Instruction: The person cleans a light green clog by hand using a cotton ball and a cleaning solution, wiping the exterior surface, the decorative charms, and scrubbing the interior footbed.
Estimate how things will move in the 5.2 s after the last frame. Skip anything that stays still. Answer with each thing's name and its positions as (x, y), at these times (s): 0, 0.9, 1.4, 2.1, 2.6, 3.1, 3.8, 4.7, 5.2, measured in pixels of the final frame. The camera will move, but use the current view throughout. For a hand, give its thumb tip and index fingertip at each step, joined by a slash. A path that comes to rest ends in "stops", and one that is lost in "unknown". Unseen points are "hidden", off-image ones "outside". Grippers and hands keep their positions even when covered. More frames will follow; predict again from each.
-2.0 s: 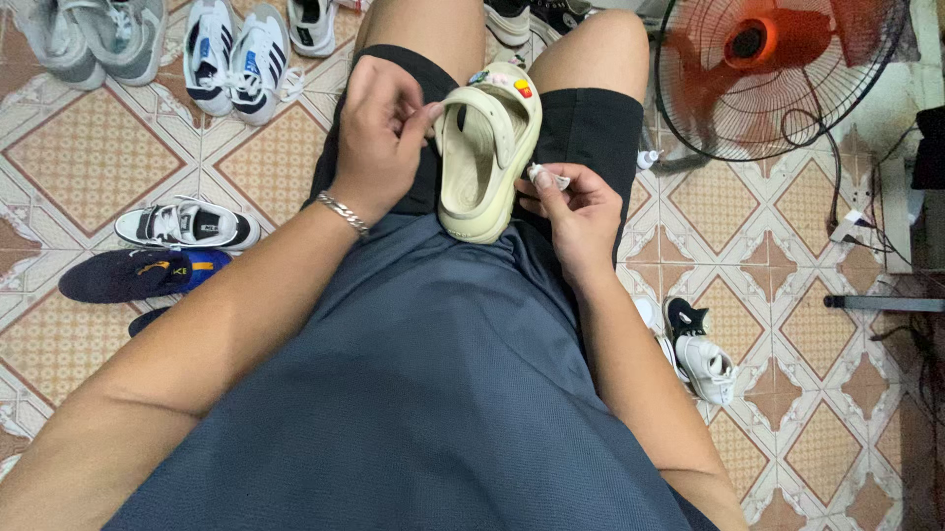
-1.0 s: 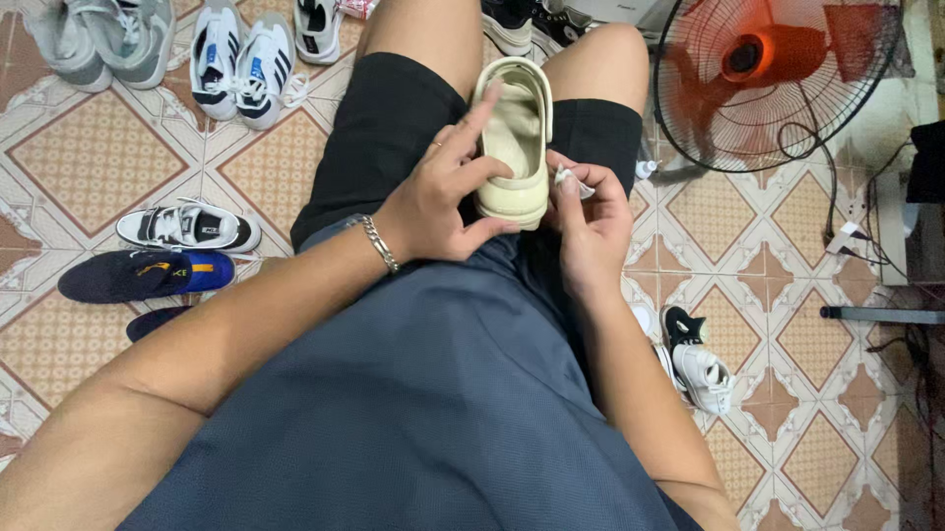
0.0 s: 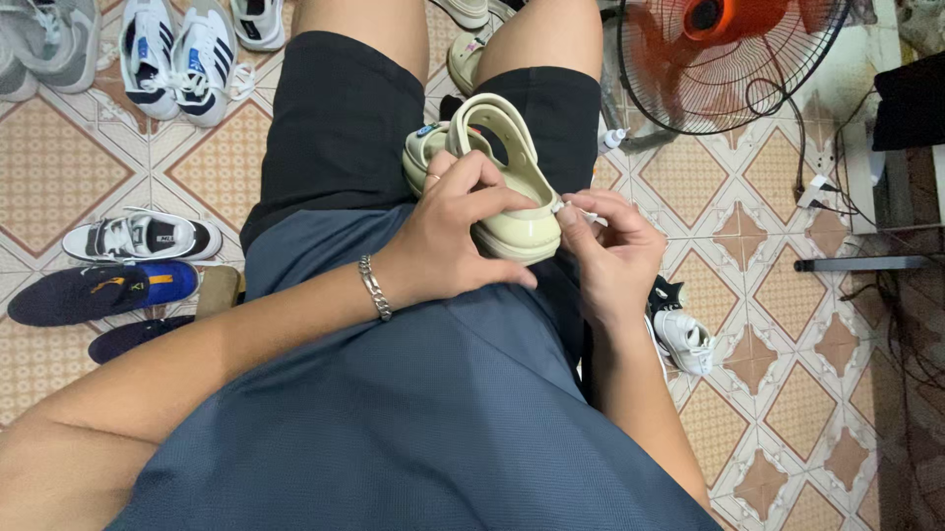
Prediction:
light green clog with charms: (487, 177) (483, 162) stops
white cotton wad: (573, 211) (556, 213) (568, 203) (541, 223) (552, 215) (565, 202) (530, 229) (529, 227) (559, 216)
left hand: (524, 288)/(529, 211) (537, 267)/(537, 206) (539, 272)/(538, 212) (527, 249)/(529, 213) (538, 269)/(531, 216) (535, 273)/(537, 212) (531, 241)/(528, 221) (525, 246)/(531, 211) (537, 268)/(537, 207)
right hand: (565, 211)/(571, 199) (554, 207)/(559, 211) (564, 194)/(568, 196) (539, 221)/(538, 219) (550, 203)/(552, 204) (563, 193)/(566, 193) (532, 234)/(531, 226) (534, 233)/(531, 228) (555, 210)/(558, 213)

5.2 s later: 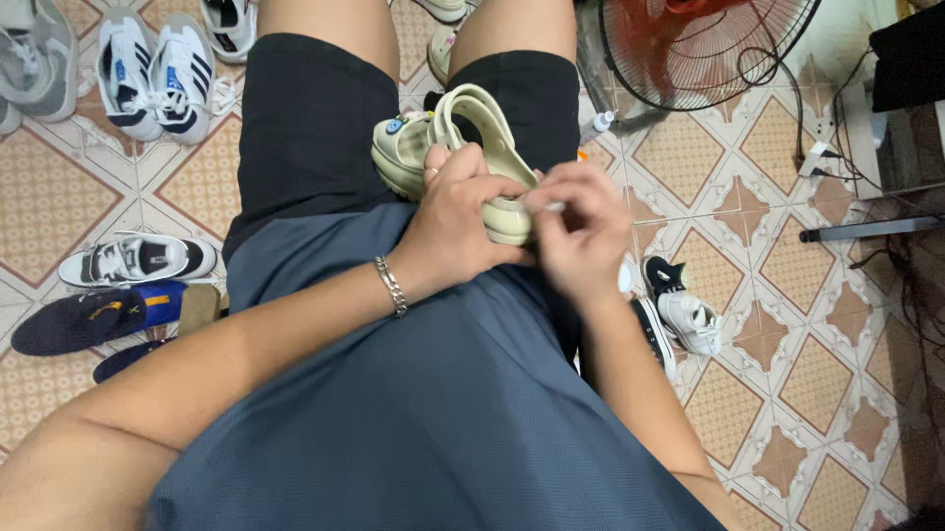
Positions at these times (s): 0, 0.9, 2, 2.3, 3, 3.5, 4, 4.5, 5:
light green clog with charms: (461, 155) (466, 158) (435, 170) (424, 174) (407, 172) stops
white cotton wad: (540, 205) (557, 193) (594, 159) (547, 152) (497, 164) (524, 158) (528, 150) (519, 161) (509, 158)
left hand: (524, 259)/(518, 197) (521, 267)/(512, 197) (475, 179)/(498, 138) (488, 228)/(480, 144) (484, 216)/(487, 172) (487, 216)/(491, 172) (486, 217)/(493, 175) (484, 216)/(479, 170) (486, 214)/(485, 172)
right hand: (536, 199)/(539, 201) (544, 188)/(548, 188) (591, 164)/(603, 150) (538, 156)/(547, 141) (495, 164)/(500, 167) (514, 151)/(515, 155) (523, 146)/(522, 148) (515, 160)/(511, 159) (502, 160)/(504, 161)

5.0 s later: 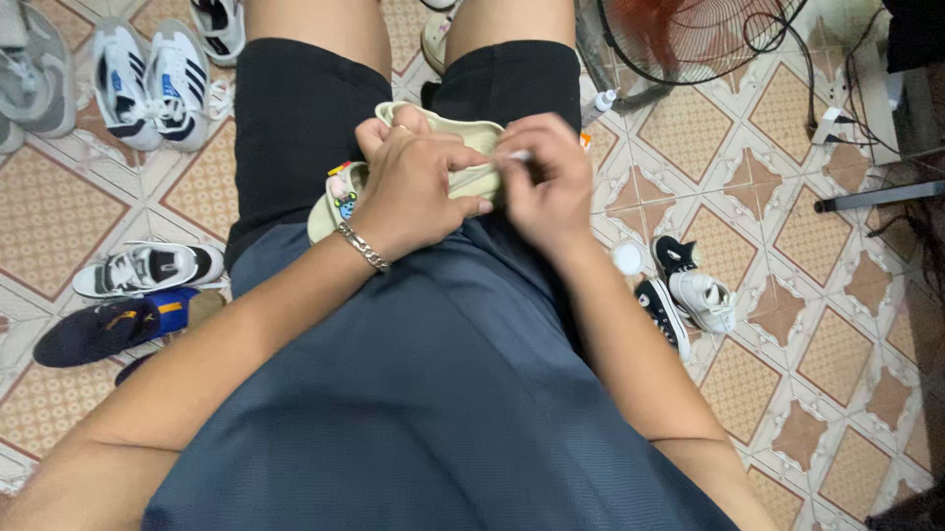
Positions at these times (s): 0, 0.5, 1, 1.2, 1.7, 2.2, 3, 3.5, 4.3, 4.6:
light green clog with charms: (413, 170) (418, 176) (420, 175) (428, 178) (430, 191) (442, 198) (440, 193) (446, 208) (456, 221) (455, 223)
white cotton wad: (514, 155) (531, 150) (541, 149) (569, 136) (576, 144) (573, 145) stops
left hand: (492, 212)/(490, 169) (495, 212)/(492, 174) (496, 217)/(501, 180) (491, 223)/(499, 179) (389, 251)/(325, 116) (372, 256)/(362, 146) (377, 244)/(319, 139) (369, 237)/(340, 159) (355, 237)/(377, 182) (362, 239)/(385, 188)
right hand: (507, 157)/(510, 157) (530, 142)/(525, 149) (535, 148)/(531, 151) (568, 133)/(566, 138) (573, 139)/(573, 136) (567, 140)/(570, 139) (567, 142)/(568, 141) (565, 142)/(566, 144) stops

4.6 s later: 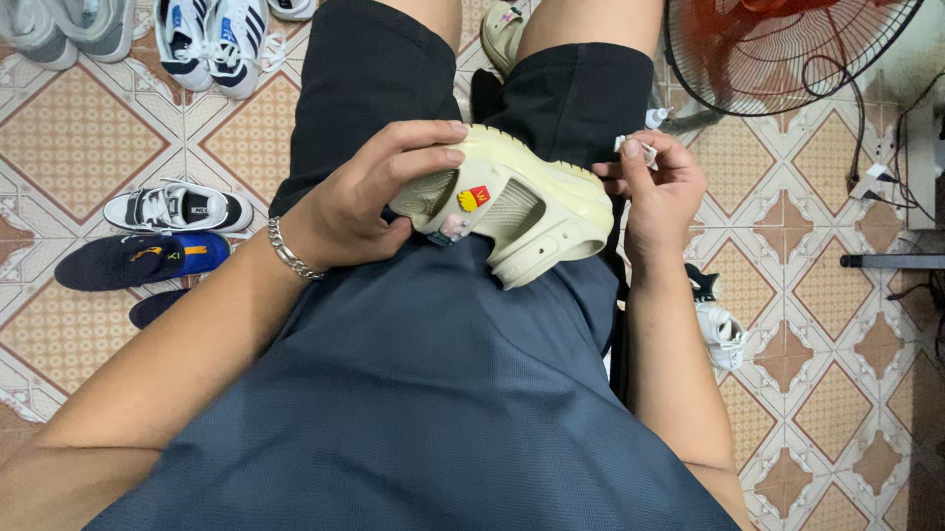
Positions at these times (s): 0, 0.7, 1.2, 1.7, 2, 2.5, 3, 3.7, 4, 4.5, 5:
light green clog with charms: (502, 204) (488, 164) (437, 225) stops
white cotton wad: (636, 148) (639, 150) (635, 105) (677, 161) (598, 185) (548, 158) (566, 136) outside outside (536, 15) (524, 19)
large plastic bottle of cleaning solution: hidden hidden hidden (402, 8) (402, 8) (402, 8) (402, 8) outside outside outside outside
left hand: (416, 206)/(458, 158) (425, 214)/(442, 120) (373, 68)/(383, 34) (420, 30)/outside (446, 66)/(445, 39) (416, 85)/(403, 61) (368, 6)/outside outside outside outside outside
right hand: (629, 144)/(632, 139) (634, 147)/(635, 142) (637, 124)/(647, 96) (671, 162)/(686, 153) (598, 187)/(605, 181) (548, 172)/(553, 157) (564, 136)/(568, 133) outside outside (537, 35)/(548, 12) (528, 38)/(535, 18)

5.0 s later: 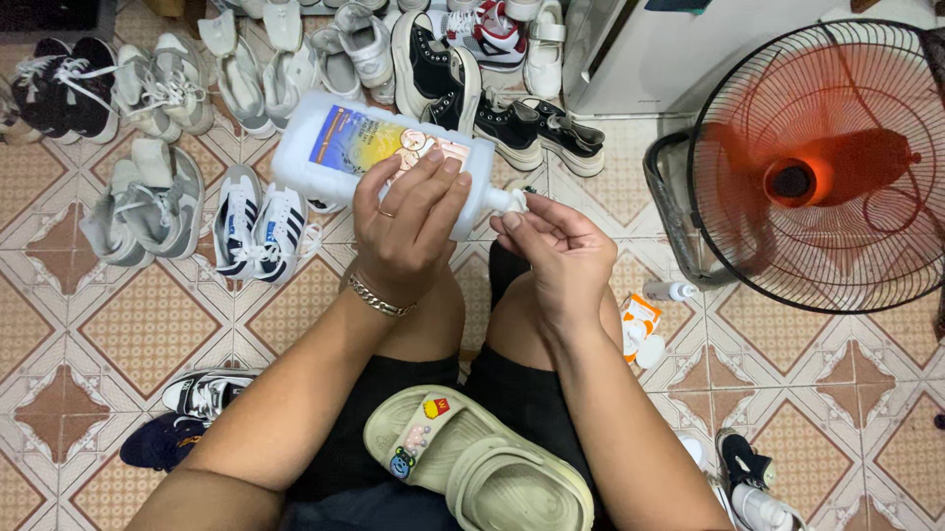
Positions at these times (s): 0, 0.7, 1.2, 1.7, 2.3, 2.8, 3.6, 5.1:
light green clog with charms: (475, 460) (475, 460) (475, 460) (475, 460) (475, 460) (536, 362) (518, 371) (543, 372)
white cotton wad: (512, 202) (510, 203) (517, 205) (536, 184) (558, 171) (632, 308) (449, 412) (395, 446)
large plastic bottle of cleaning solution: (387, 165) (398, 163) (425, 142) (428, 180) (421, 199) hidden hidden hidden
left hand: (451, 199)/(465, 176) (453, 190)/(466, 173) (440, 177)/(411, 142) (438, 211)/(426, 185) (311, 275)/(307, 246) (406, 395)/(406, 391) (424, 399)/(440, 419) (412, 379)/(446, 401)
right hand: (516, 219)/(523, 198) (513, 220)/(521, 201) (522, 223)/(531, 201) (536, 198)/(542, 178) (559, 182)/(567, 157) (650, 324)/(646, 296) (456, 419)/(455, 396) (413, 441)/(417, 445)

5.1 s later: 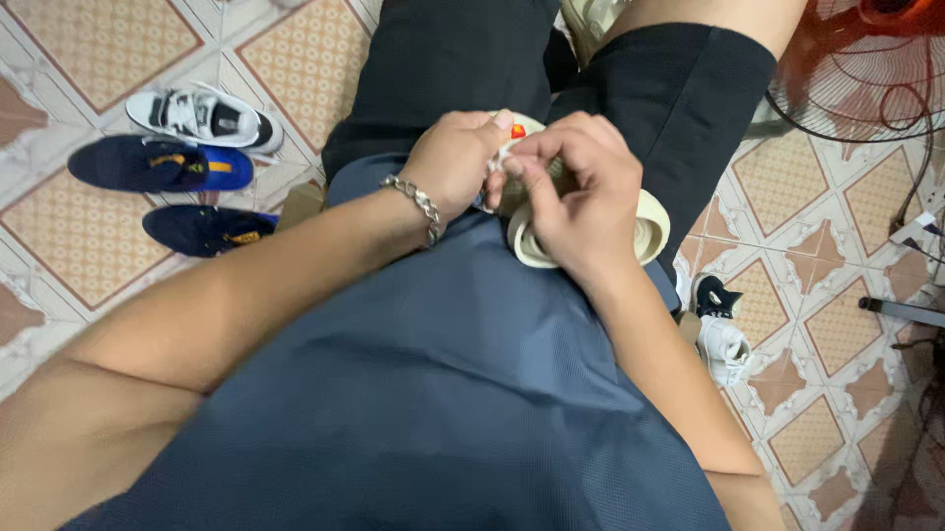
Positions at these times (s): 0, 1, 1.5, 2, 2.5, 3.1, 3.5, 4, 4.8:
light green clog with charms: (554, 199) (553, 200) (539, 183) (549, 179) (524, 176) (526, 175) (526, 173) (524, 172) (522, 163)
white cotton wad: (505, 155) (499, 166) (551, 128) (762, 207) (657, 188) (646, 194) (605, 209) (585, 219) (573, 222)
left hand: (507, 111)/(531, 149) (515, 118)/(518, 166) (506, 123)/(516, 163) (541, 130)/(533, 93) (598, 155)/(603, 167) (606, 176)/(618, 201) (609, 169)/(619, 179) (604, 170)/(620, 183) (578, 199)/(609, 184)
right hand: (526, 154)/(534, 156) (523, 153)/(527, 154) (573, 123)/(577, 128) (768, 211)/(767, 209) (657, 198)/(673, 187) (644, 191)/(652, 190) (623, 201)/(629, 205) (607, 211)/(615, 208) (592, 232)/(590, 233)

